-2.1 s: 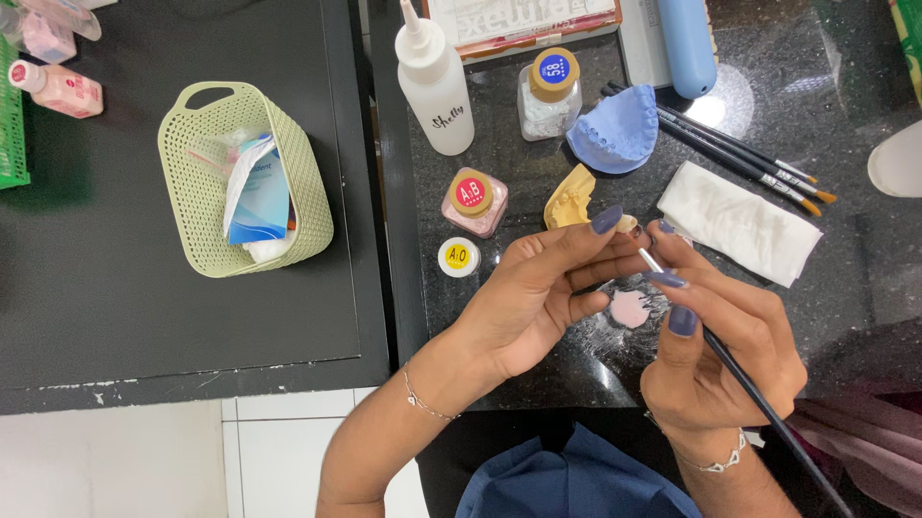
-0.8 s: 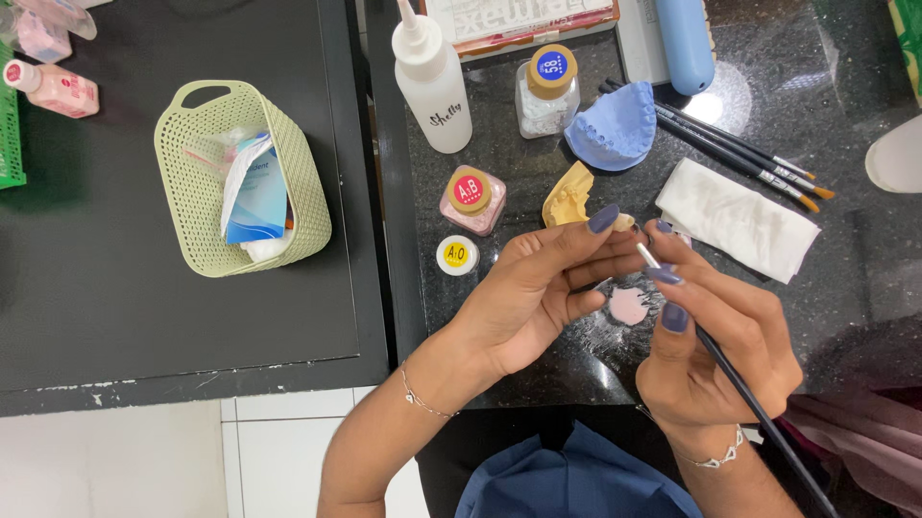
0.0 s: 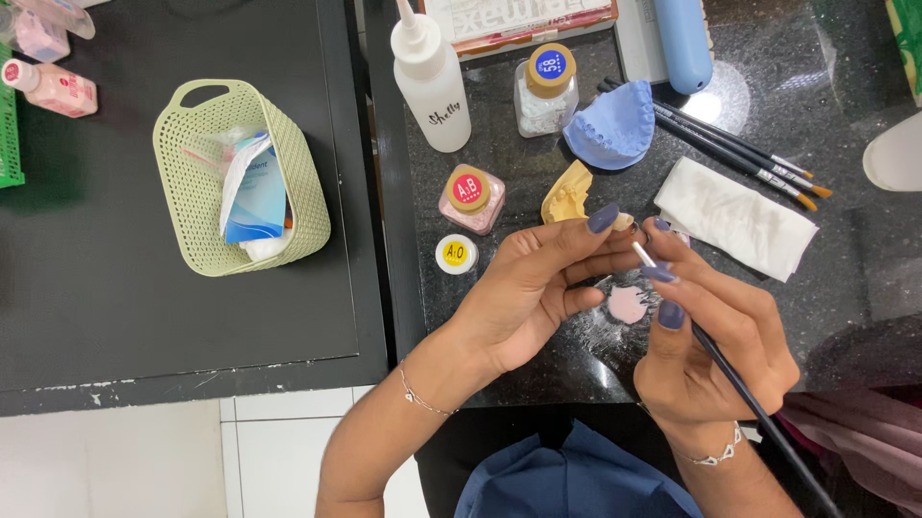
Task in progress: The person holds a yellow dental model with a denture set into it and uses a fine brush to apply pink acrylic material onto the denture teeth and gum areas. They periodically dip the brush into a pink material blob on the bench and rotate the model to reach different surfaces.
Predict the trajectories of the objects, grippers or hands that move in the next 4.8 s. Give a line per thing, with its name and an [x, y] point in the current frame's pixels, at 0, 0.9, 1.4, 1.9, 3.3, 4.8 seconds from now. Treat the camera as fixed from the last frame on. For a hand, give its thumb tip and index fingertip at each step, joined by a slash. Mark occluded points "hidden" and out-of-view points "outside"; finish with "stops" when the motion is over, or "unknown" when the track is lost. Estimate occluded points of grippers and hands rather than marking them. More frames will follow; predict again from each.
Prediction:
small cream tooth crown on a die: [622, 222] [623, 319] [623, 321] [620, 322] [610, 335] [596, 309]
fine black-handled brush: [732, 373] [786, 352] [783, 357] [783, 360] [783, 355] hidden
left hand: [588, 224]/[624, 231] [599, 320]/[603, 308] [598, 322]/[607, 304] [598, 326]/[602, 311] [589, 335]/[598, 314] [578, 316]/[584, 296]
right hand: [671, 300]/[670, 282] [747, 336]/[715, 332] [742, 341]/[715, 331] [739, 338]/[711, 334] [749, 345]/[701, 337] [917, 297]/[887, 269]

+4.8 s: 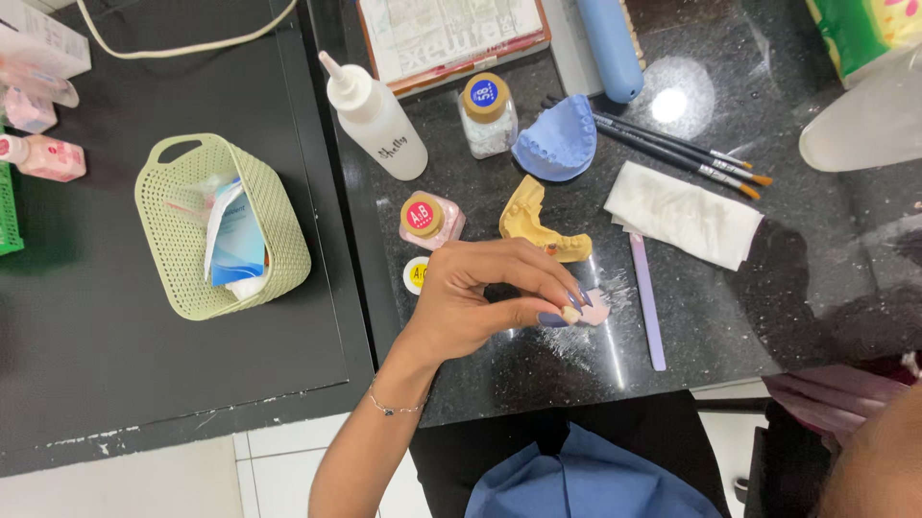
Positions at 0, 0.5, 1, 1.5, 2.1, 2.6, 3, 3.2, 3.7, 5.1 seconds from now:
small cream tooth crown on a die: [571, 314] [576, 308] [577, 308] [579, 302] [583, 293] [573, 298] [571, 305] [570, 305] [573, 309] [603, 385]
fine black-handled brush: hidden [877, 369] [779, 292] [763, 292] [787, 321] [781, 253] [782, 251] [781, 251] [777, 252] [774, 412]
left hand: [555, 322]/[558, 302] [559, 314]/[562, 294] [560, 314]/[563, 297] [563, 308]/[567, 289] [563, 301]/[569, 282] [558, 302]/[565, 286] [554, 309]/[560, 291] [556, 311]/[562, 292] [556, 312]/[562, 296] [581, 386]/[583, 368]
right hand: [877, 271]/[846, 246] [898, 257]/[850, 231] [759, 255]/[736, 244] [736, 272]/[738, 244] [727, 273]/[719, 257] [681, 261]/[661, 276] [674, 261]/[655, 275] [674, 260]/[656, 276] [673, 259]/[653, 275] [719, 400]/[730, 389]

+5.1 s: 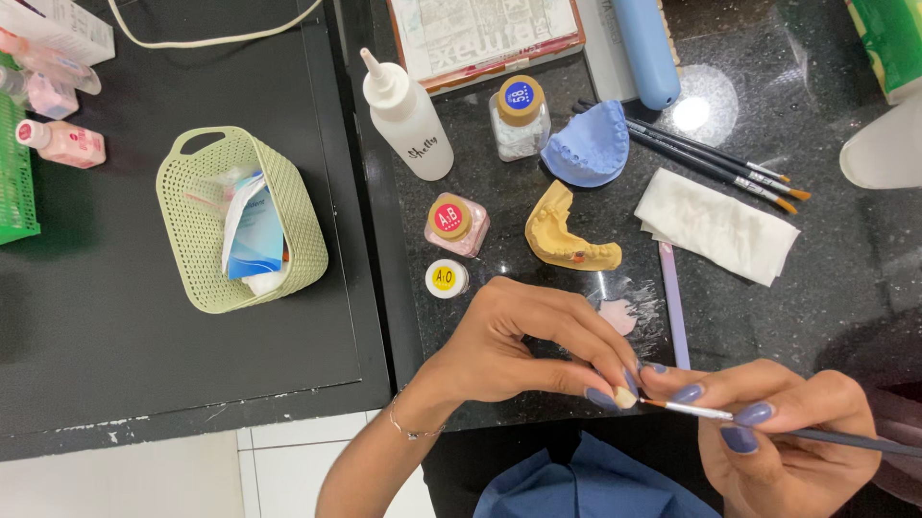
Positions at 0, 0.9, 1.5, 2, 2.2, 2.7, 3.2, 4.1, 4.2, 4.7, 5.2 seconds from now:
fine black-handled brush: [800, 433] [795, 451] [797, 456] [797, 463] [797, 464] [794, 463] [794, 463] [863, 354] [859, 318] [789, 296] [790, 290]
right hand: [741, 417]/[754, 406] [719, 436]/[747, 418] [717, 435]/[749, 421] [717, 444]/[747, 427] [717, 447]/[748, 429] [715, 440]/[746, 427] [709, 438]/[743, 430] [854, 358]/[839, 345] [810, 305]/[787, 298] [686, 304]/[677, 301] [676, 307]/[668, 303]

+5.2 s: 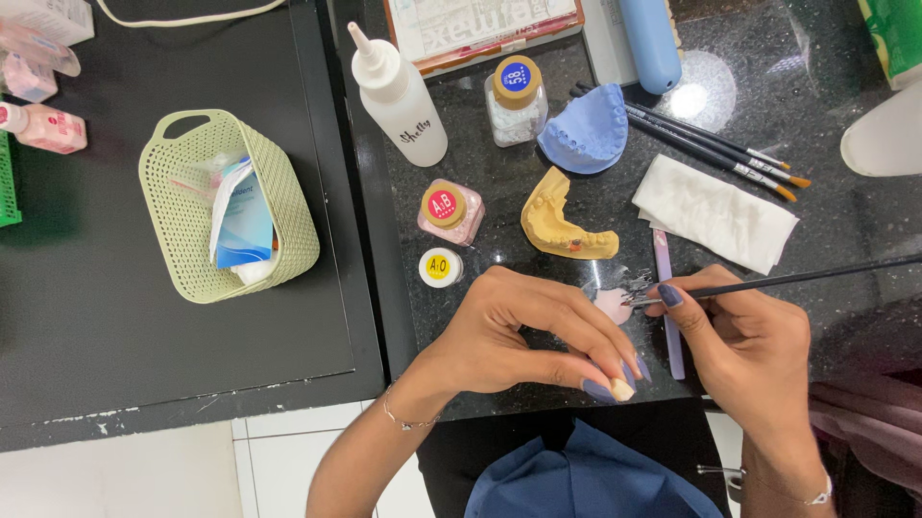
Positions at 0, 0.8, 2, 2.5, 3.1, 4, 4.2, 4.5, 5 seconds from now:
fine black-handled brush: [785, 279] [788, 404] [789, 442] [787, 450] [780, 458] [782, 457] [783, 452] [780, 453] [754, 457]
right hand: [671, 296]/[663, 293] [736, 406]/[715, 397] [716, 419]/[712, 415] [706, 419]/[708, 418] [696, 425]/[701, 411] [693, 427]/[707, 424] [708, 423]/[712, 420] [694, 411]/[704, 416] [704, 428]/[713, 418]

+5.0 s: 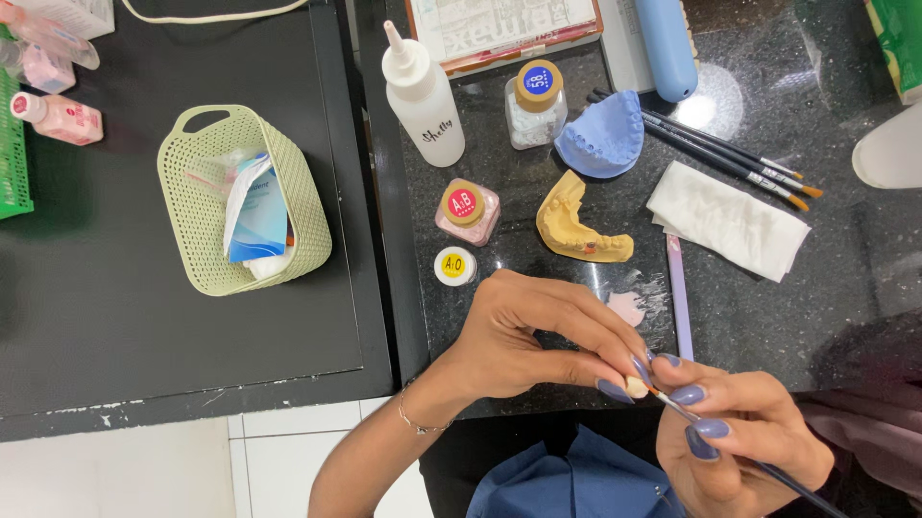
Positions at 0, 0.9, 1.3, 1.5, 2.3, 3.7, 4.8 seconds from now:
small cream tooth crown on a die: [635, 386] [632, 378] [628, 374] [630, 372] [644, 370] stops
fine black-handled brush: [761, 465] [727, 459] [709, 458] [711, 457] [798, 411] [792, 423] [798, 419]
left hand: [614, 387]/[616, 366] [611, 378]/[609, 357] [607, 373]/[607, 350] [606, 371]/[605, 351] [621, 368]/[620, 351] [619, 363]/[617, 345] [615, 376]/[618, 362]
right hand: [711, 435]/[720, 425] [700, 431]/[717, 423] [653, 415]/[642, 423] [674, 436]/[690, 432] [760, 394]/[759, 397] [744, 386]/[760, 398] [762, 405]/[769, 394]

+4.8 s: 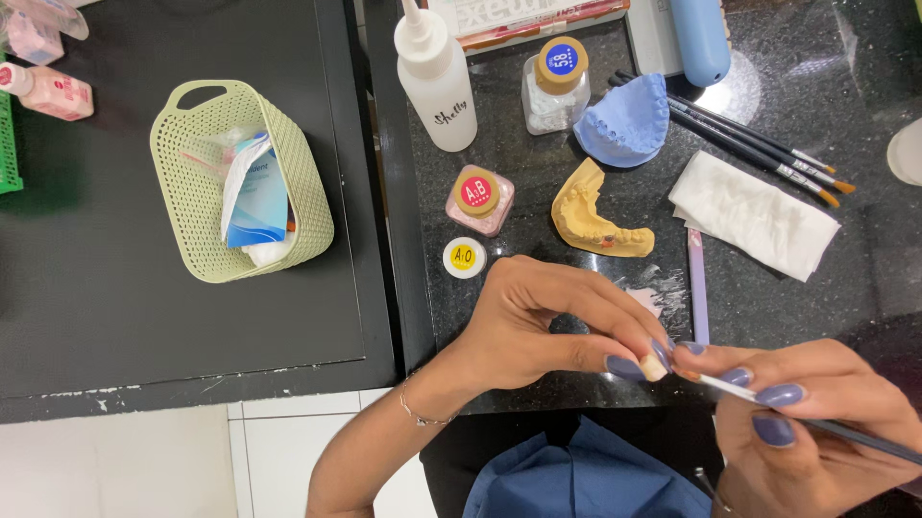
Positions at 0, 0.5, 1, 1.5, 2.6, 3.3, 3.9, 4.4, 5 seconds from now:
small cream tooth crown on a die: [653, 367] [658, 411] [657, 413] stops
fine black-handled brush: [811, 420] [818, 476] [809, 484] [802, 488] [807, 484] stops
left hand: [626, 373]/[629, 358] [624, 406]/[630, 390] [626, 407]/[630, 392] [626, 407]/[630, 389] [624, 414]/[625, 398] stops
right hand: [774, 405]/[782, 394] [788, 494]/[778, 448] [777, 472]/[763, 453] [774, 490]/[772, 450] [784, 506]/[775, 455] [781, 500]/[777, 451] [787, 498]/[778, 453] [780, 500]/[777, 448] [774, 485]/[778, 445]

